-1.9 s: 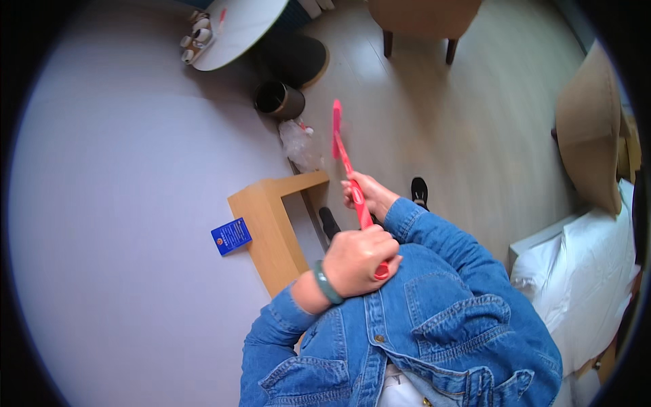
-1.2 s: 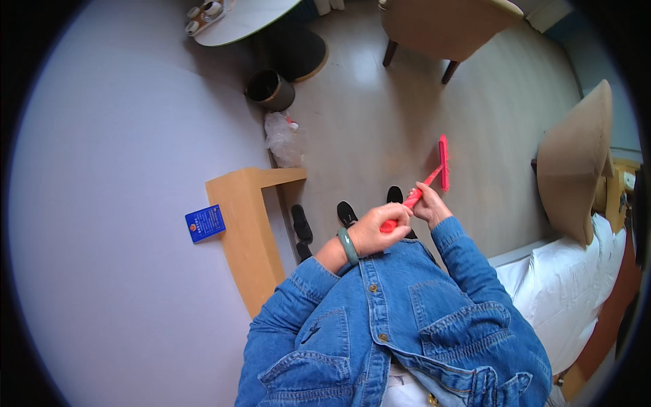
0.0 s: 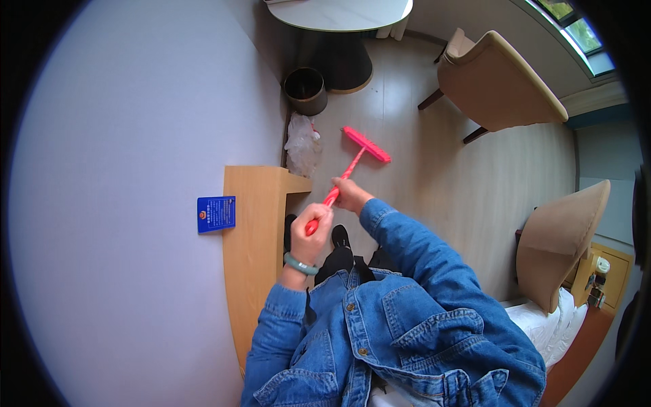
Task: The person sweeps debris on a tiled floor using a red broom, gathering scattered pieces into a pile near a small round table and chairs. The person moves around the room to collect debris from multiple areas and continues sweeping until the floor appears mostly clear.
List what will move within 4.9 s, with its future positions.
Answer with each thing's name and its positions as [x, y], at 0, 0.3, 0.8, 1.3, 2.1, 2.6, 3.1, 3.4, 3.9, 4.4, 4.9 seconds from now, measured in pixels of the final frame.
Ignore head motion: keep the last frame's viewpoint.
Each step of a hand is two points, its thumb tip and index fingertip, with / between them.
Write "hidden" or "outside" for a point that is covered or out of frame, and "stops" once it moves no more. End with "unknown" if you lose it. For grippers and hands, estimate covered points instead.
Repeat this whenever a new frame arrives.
red broom: [349, 171] [330, 177] [448, 205] [471, 230] [520, 206] [546, 190] [563, 170] [570, 161] [579, 148] [589, 140] [592, 134]
left hand: [328, 214]/[325, 223] [307, 248]/[304, 251] [410, 261]/[407, 261] [446, 251]/[445, 255] [510, 213]/[510, 219] [542, 189]/[542, 191] [561, 174]/[563, 175] [570, 161]/[571, 162] [580, 144]/[580, 144] [591, 137]/[591, 137] [593, 127]/[594, 128]
right hand: [331, 178]/[330, 184] [306, 192]/[304, 199] [409, 201]/[403, 203] [439, 229]/[435, 230] [502, 203]/[496, 205] [528, 184]/[524, 184] [549, 167]/[544, 166] [557, 158]/[553, 157] [567, 144]/[563, 143] [579, 136]/[576, 135] [584, 129]/[581, 129]

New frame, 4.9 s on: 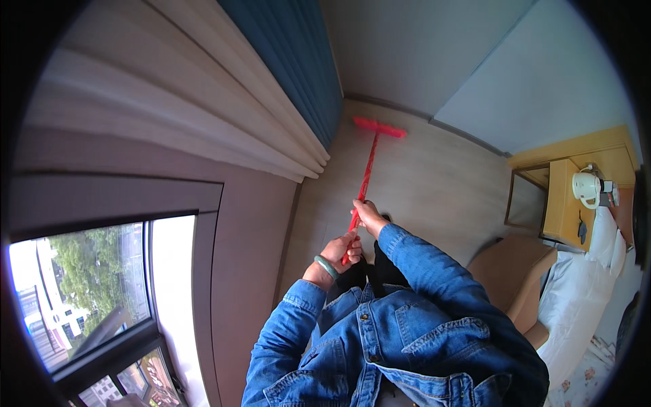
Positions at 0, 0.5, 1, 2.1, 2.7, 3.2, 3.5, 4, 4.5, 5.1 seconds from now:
red broom: [366, 178] [347, 137] [338, 195] [368, 169] [383, 170] [363, 215] [369, 185] [326, 241] [322, 296] [326, 289]
left hand: [355, 228]/[359, 238] [327, 179]/[333, 185] [325, 265]/[332, 271] [351, 226]/[355, 230] [362, 227]/[365, 234] [332, 287]/[340, 287] [350, 247]/[356, 248] [318, 312]/[324, 313] [324, 374]/[329, 367] [332, 366]/[338, 361]
right hand: [353, 199]/[353, 205] [332, 159]/[332, 164] [327, 226]/[332, 230] [354, 194]/[363, 195] [367, 197]/[374, 202] [341, 249]/[352, 251] [354, 214]/[360, 217] [322, 264]/[335, 257] [325, 326]/[334, 319] [332, 316]/[339, 312]

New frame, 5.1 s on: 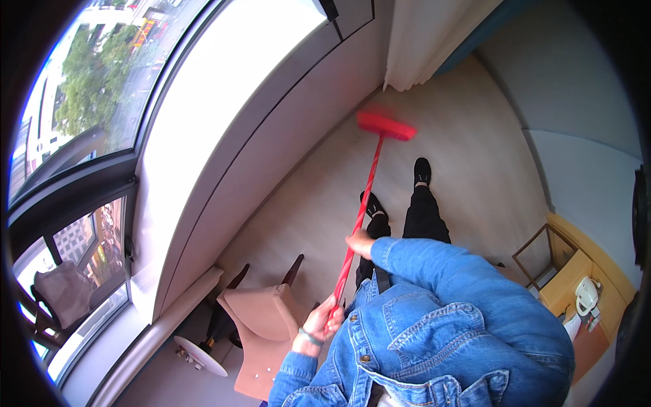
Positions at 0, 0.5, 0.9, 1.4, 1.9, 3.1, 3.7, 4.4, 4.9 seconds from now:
red broom: [363, 207] [355, 217] [338, 256] [410, 169] [388, 200] [391, 208] [488, 176] [481, 222] [509, 219]
left hand: [334, 299]/[342, 296] [332, 313]/[340, 307] [326, 347]/[335, 340] [378, 245]/[382, 253] [339, 286]/[346, 288] [332, 278]/[337, 279] [460, 226]/[466, 231] [448, 269]/[446, 273] [485, 251]/[485, 255]
right hand: [346, 237]/[353, 236] [341, 248]/[352, 244] [330, 287]/[338, 285] [394, 189]/[395, 195] [357, 228]/[364, 231] [353, 227]/[361, 230] [463, 181]/[464, 186] [447, 231]/[446, 234] [486, 217]/[482, 221]

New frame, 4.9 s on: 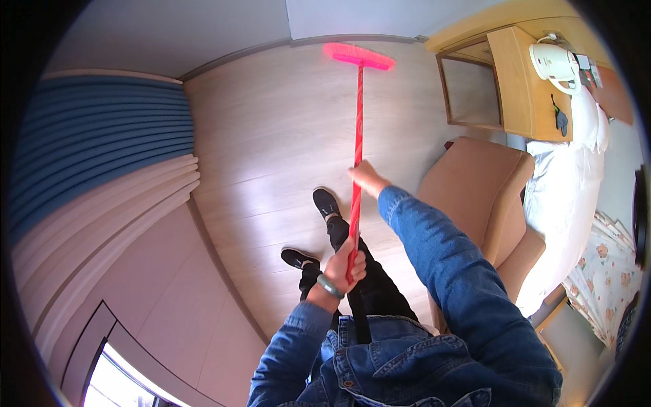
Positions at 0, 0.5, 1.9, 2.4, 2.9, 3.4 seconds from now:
red broom: [359, 148] [345, 214] [413, 161] [358, 226] [418, 175] [331, 244]
left hand: [350, 238]/[360, 235] [326, 314]/[337, 311] [393, 242]/[395, 264] [316, 317]/[323, 332] [381, 262]/[390, 266] [282, 351]/[290, 354]
right hand: [348, 170]/[353, 174] [330, 244]/[339, 239] [393, 186]/[394, 188] [329, 249]/[334, 250] [394, 183]/[398, 185] [302, 266]/[313, 263]

